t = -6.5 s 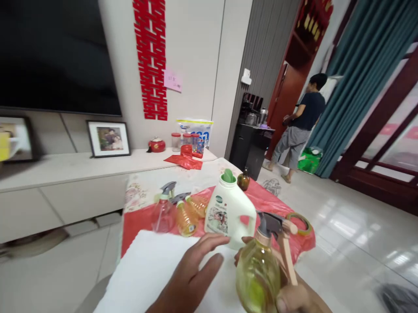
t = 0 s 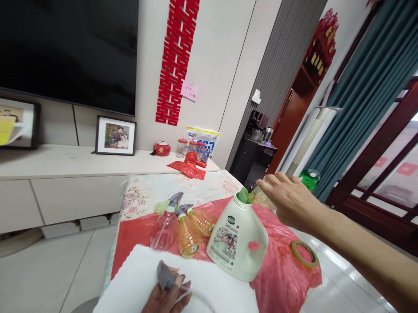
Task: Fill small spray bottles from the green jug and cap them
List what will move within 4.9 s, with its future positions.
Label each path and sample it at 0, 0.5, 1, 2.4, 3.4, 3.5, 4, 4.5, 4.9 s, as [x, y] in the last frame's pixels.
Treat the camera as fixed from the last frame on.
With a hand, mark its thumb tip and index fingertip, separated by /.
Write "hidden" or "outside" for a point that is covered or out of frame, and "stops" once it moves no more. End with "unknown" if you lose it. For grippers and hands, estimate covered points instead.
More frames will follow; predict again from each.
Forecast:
yellow-green spray bottle: [265, 197] [275, 300] [243, 311] outside outside outside outside [185, 294] [180, 276]
gray trigger spray head: hidden [161, 270] [164, 265] [193, 258] [196, 263] [196, 266] [184, 264] [183, 237] [185, 222]
right hand: [281, 200]/[261, 189] outside/[260, 261] outside/[241, 275] outside/[221, 272] outside/[220, 277] outside/[220, 279] outside/[207, 281] outside/[196, 264] [178, 306]/[191, 256]

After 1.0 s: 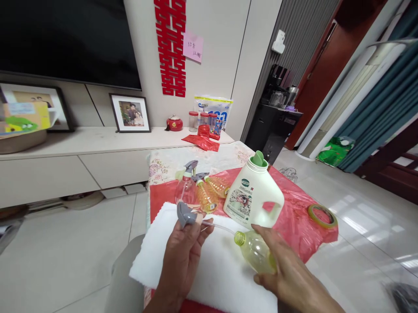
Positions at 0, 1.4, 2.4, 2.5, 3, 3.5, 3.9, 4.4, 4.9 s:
yellow-green spray bottle: [257, 251] [238, 251] [236, 254] [236, 257] [221, 254] [207, 236] [202, 224] [205, 213] [204, 203]
gray trigger spray head: [188, 216] [211, 212] [215, 216] [214, 218] [204, 216] [202, 197] [203, 186] [204, 186] hidden
left hand: [202, 219]/[198, 213] [220, 224]/[218, 223] [225, 226]/[222, 230] [225, 227]/[224, 231] [210, 228]/[213, 221] [200, 204]/[200, 202] [198, 195]/[202, 198] [198, 209]/[196, 202] [198, 213]/[194, 202]
right hand: [261, 275]/[255, 227] [238, 272]/[236, 223] [231, 271]/[236, 227] [231, 273]/[235, 228] [217, 274]/[224, 229] [209, 257]/[214, 216] [202, 243]/[209, 210] [205, 229]/[211, 203] [209, 213]/[212, 197]

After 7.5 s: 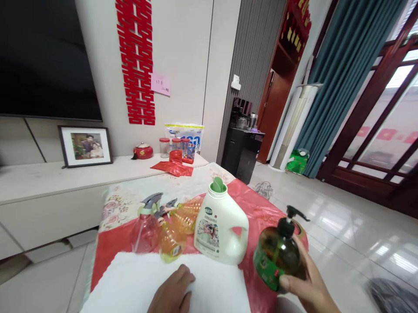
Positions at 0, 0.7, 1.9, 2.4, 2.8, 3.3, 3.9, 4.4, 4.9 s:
dark green bottle: [278, 258] outside [269, 255] [250, 196] [243, 191] [243, 189] [242, 187] [240, 185] [240, 184]
black pump head with white tube: [289, 222] [217, 259] [171, 255] [176, 260] stops
left hand: [184, 293]/[195, 282] [216, 289]/[229, 261] [171, 251]/[167, 243] [178, 259]/[177, 248] [177, 259]/[176, 248] [177, 259]/[176, 247] [177, 260]/[179, 247] [178, 261]/[179, 246] [177, 261]/[178, 251]
right hand: [284, 272]/[282, 226] outside/[211, 268] [274, 274]/[271, 219] [248, 209]/[246, 175] [246, 203]/[237, 173] [252, 199]/[234, 173] [255, 194]/[231, 172] [255, 190]/[230, 173] [254, 187]/[229, 173]

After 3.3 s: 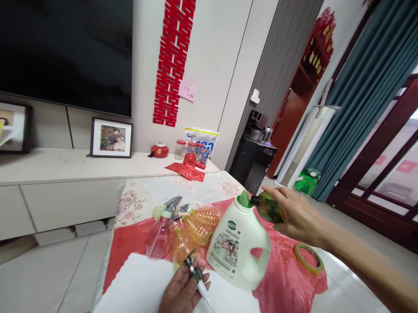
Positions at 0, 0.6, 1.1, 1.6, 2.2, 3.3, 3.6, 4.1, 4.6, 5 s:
dark green bottle: [271, 207] [271, 205] [270, 203] [270, 201] [269, 200] [266, 195] [262, 193] [261, 189] stops
right hand: [281, 219]/[262, 189] [286, 215]/[260, 188] [287, 212]/[259, 189] [286, 208]/[258, 188] [288, 207]/[258, 188] [280, 200]/[253, 189] [277, 198]/[251, 189] [271, 194]/[250, 189] [268, 193]/[250, 190] [272, 194]/[250, 188]

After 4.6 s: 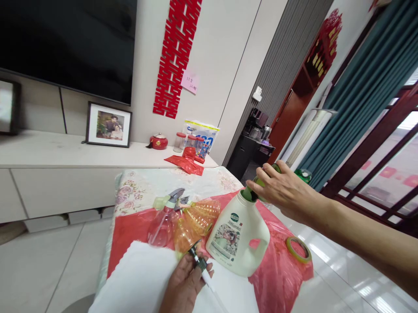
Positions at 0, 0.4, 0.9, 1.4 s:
dark green bottle: [266, 183] [267, 182] [276, 202] [266, 307]
black pump head with white tube: [201, 262] [201, 262] [199, 263] [189, 251]
left hand: [202, 264]/[199, 253] [202, 264]/[198, 252] [198, 263]/[195, 251] [192, 253]/[182, 247]
right hand: [272, 189]/[255, 185] [277, 190]/[255, 183] [287, 217]/[267, 183] outside/[255, 269]

